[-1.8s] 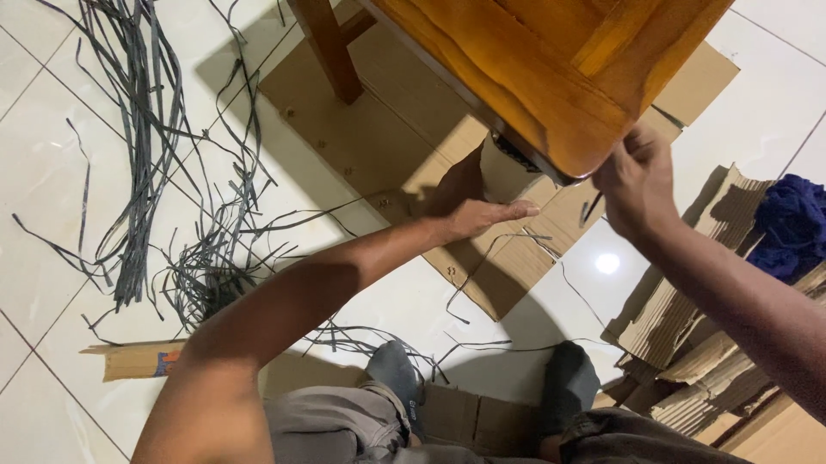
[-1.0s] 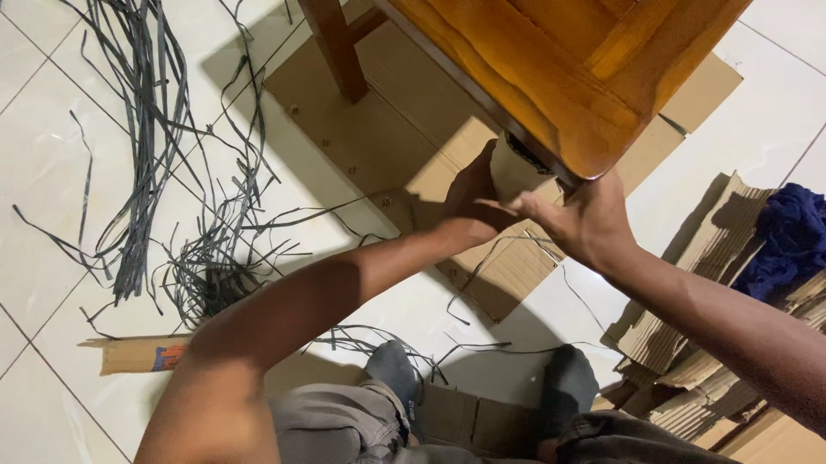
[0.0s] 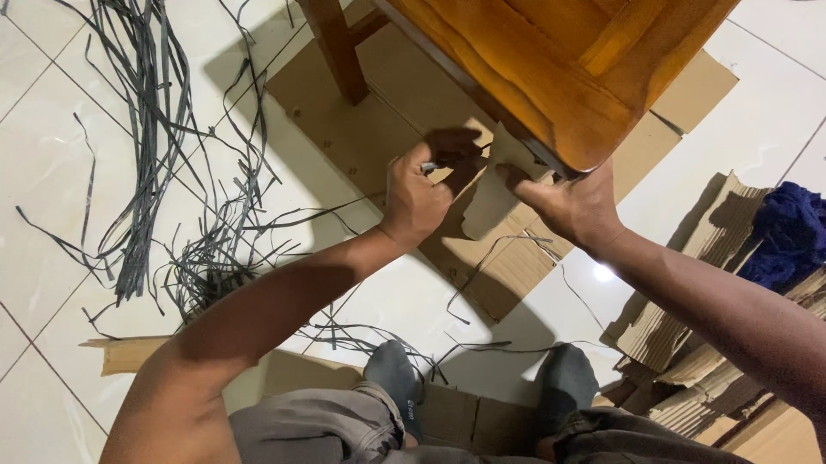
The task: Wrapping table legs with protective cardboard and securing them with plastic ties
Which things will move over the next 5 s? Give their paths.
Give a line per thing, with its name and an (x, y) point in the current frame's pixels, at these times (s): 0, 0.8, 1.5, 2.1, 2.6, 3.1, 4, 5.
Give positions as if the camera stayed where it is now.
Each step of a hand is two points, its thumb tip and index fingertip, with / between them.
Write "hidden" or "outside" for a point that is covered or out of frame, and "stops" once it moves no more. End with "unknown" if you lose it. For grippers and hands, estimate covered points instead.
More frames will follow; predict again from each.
black plastic tie: (462, 155) (484, 171) (499, 179) (506, 186) (535, 179) (562, 182) (544, 194) (550, 196)
cardboard wrap piece: (496, 191) (499, 194) (501, 197) (504, 197) (506, 195) (514, 179) (517, 167) (515, 160)
left hand: (483, 159)/(476, 140) (477, 173)/(480, 168) (500, 181)/(492, 178) (505, 192)/(488, 193) (506, 193)/(502, 195) (520, 191)/(538, 190) (520, 191)/(521, 190) (528, 198)/(538, 203)
right hand: (520, 181)/(539, 140) (499, 171)/(516, 152) (515, 186)/(536, 154) (524, 189)/(547, 151) (518, 184)/(558, 162) (580, 162)/(582, 178) (541, 229)/(541, 231) (551, 242)/(546, 238)

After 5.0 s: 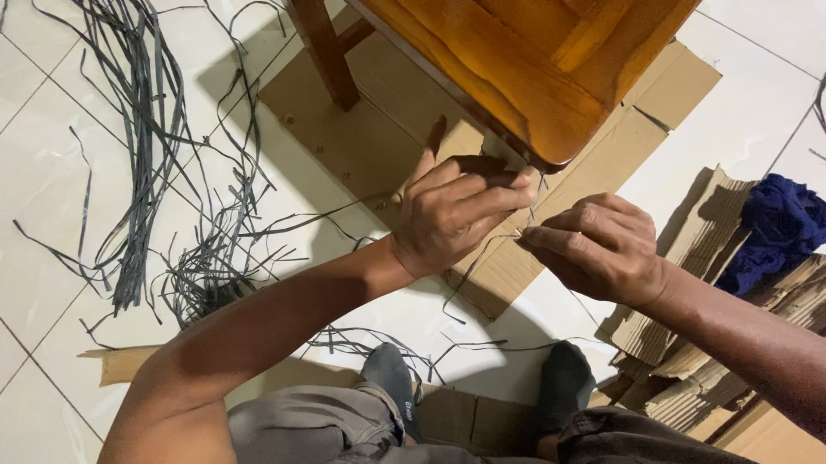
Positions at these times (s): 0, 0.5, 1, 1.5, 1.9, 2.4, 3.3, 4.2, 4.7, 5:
black plastic tie: (536, 196) (534, 189) (526, 192) (528, 189) (526, 188) (525, 193) (513, 178) (513, 185) (525, 186) (524, 186)
left hand: (513, 198)/(524, 203) (518, 189)/(505, 196) (506, 189)/(504, 189) (509, 197)/(508, 188) (509, 197)/(508, 187) (519, 225)/(505, 211) (464, 177)/(470, 174) (516, 217)/(514, 209) (505, 198)/(497, 181) (503, 199)/(499, 178)
right hand: (539, 241)/(534, 237) (535, 234)/(523, 229) (547, 205)/(538, 198) (540, 201)/(544, 194) (536, 205)/(528, 203) (534, 213)/(524, 213) (580, 167)/(572, 154) (558, 190)/(557, 211) (577, 189)/(562, 208) (574, 189)/(557, 203)

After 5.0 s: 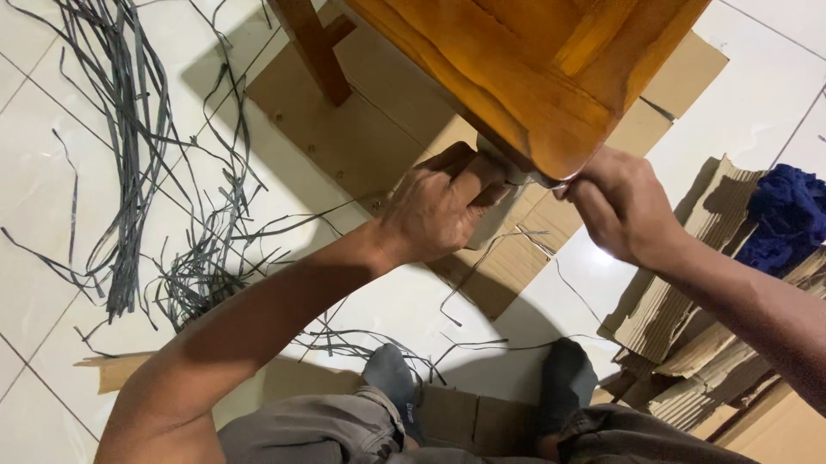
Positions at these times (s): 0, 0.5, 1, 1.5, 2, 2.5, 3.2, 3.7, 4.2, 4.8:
black plastic tie: (521, 182) (524, 179) (510, 185) (507, 189) (515, 190) (512, 189) (510, 184) (506, 185) stops
left hand: (499, 197)/(495, 175) (485, 202)/(483, 204) (501, 220)/(497, 218) (501, 211)/(498, 210) (499, 195)/(481, 199) (496, 196)/(464, 203) (495, 196)/(468, 200) (493, 199)/(472, 199) (487, 207)/(466, 202) (491, 191)/(480, 192)
right hand: (573, 185)/(555, 199) (571, 175)/(559, 191) (531, 204)/(530, 196) (516, 202)/(513, 192) (521, 195)/(518, 192) (522, 191)/(537, 186) (527, 185)/(527, 194) (508, 197)/(509, 193) (497, 209)/(499, 195) (510, 209)/(511, 191)

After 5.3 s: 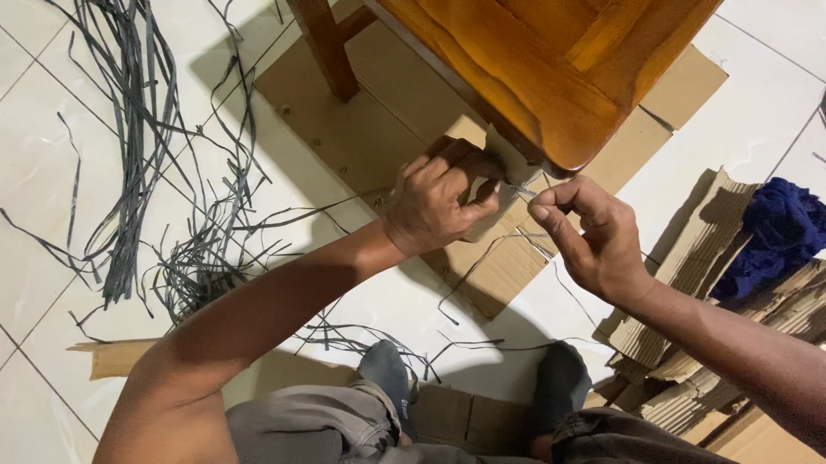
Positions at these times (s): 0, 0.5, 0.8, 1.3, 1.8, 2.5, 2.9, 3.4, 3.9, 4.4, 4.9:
black plastic tie: (474, 263) (474, 263) (474, 263) (474, 263) (474, 263) (476, 273) (482, 266) (516, 235) (582, 225) (451, 141) (459, 165)
left hand: (495, 189)/(465, 193) (482, 193)/(454, 191) (497, 202)/(473, 141) (490, 215)/(499, 191) (473, 209)/(504, 206) (499, 211)/(465, 170) (493, 207)/(467, 183) (502, 207)/(474, 164) (490, 208)/(479, 165) (492, 207)/(480, 161) (460, 211)/(473, 136)
right hand: (531, 209)/(533, 202) (518, 224)/(521, 212) (506, 210)/(528, 198) (517, 224)/(524, 213) (519, 265)/(504, 254) (524, 277)/(511, 265) (524, 275)/(512, 271) (529, 260)/(525, 251) (584, 158)/(584, 161) (505, 223)/(506, 201) (499, 220)/(504, 205)

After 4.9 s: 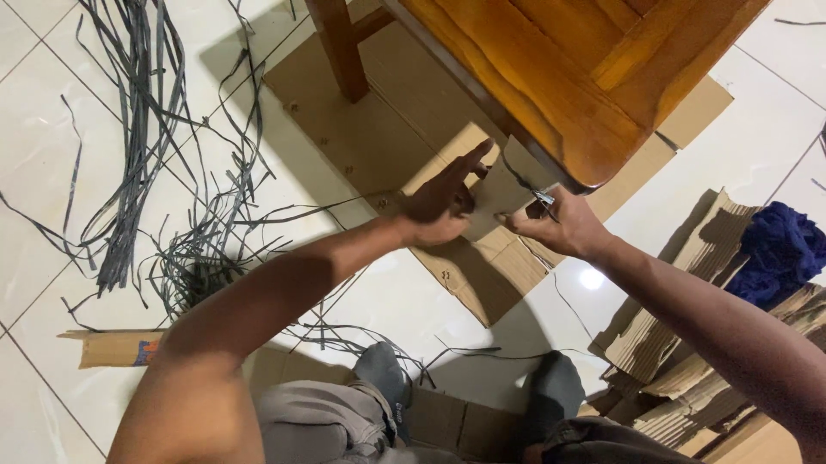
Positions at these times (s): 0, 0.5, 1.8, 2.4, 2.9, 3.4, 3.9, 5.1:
black plastic tie: (485, 168) (476, 168) (487, 217) (504, 221) (505, 231) (505, 236) (505, 232) (500, 230)
left hand: (470, 214)/(487, 140) (483, 177)/(484, 146) (475, 219)/(479, 216) (489, 221)/(482, 228) (495, 229)/(492, 233) (504, 237)/(495, 236) (503, 241)/(497, 243) (488, 253)/(493, 252)
right hand: (509, 225)/(514, 210) (509, 224)/(518, 213) (505, 220)/(520, 209) (517, 228)/(527, 205) (516, 241)/(511, 239) (500, 260)/(503, 265) (516, 237)/(512, 236) (511, 237)/(506, 234)

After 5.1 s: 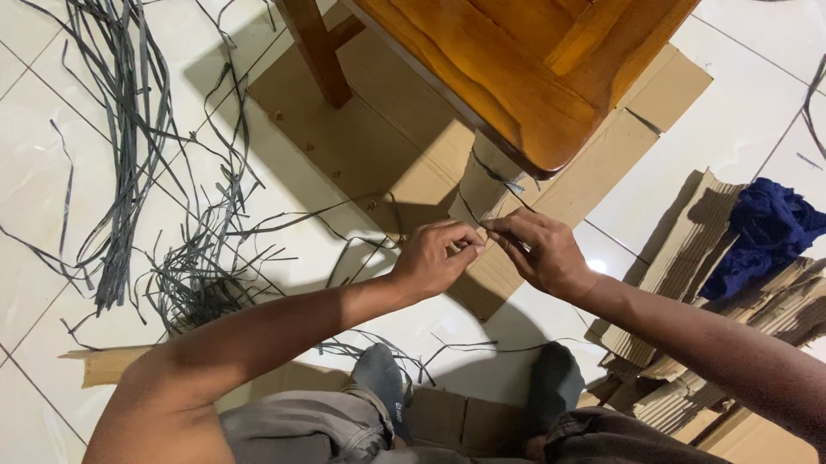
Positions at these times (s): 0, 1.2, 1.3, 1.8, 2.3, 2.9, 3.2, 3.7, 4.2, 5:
left hand: (474, 249)/(479, 248) (472, 223)/(477, 219) (473, 223)/(476, 218) (469, 227)/(468, 223) (477, 231)/(472, 229) (472, 211)/(457, 211) (463, 221)/(455, 222) (468, 233)/(469, 226) (468, 214)/(457, 218) (463, 230)/(471, 230)
right hand: (495, 233)/(491, 230) (497, 229)/(498, 226) (497, 232)/(495, 229) (495, 233)/(495, 230) (494, 234)/(494, 235) (520, 209)/(527, 209) (515, 215)/(519, 215) (515, 226)/(510, 228) (514, 204)/(509, 206) (500, 229)/(493, 229)

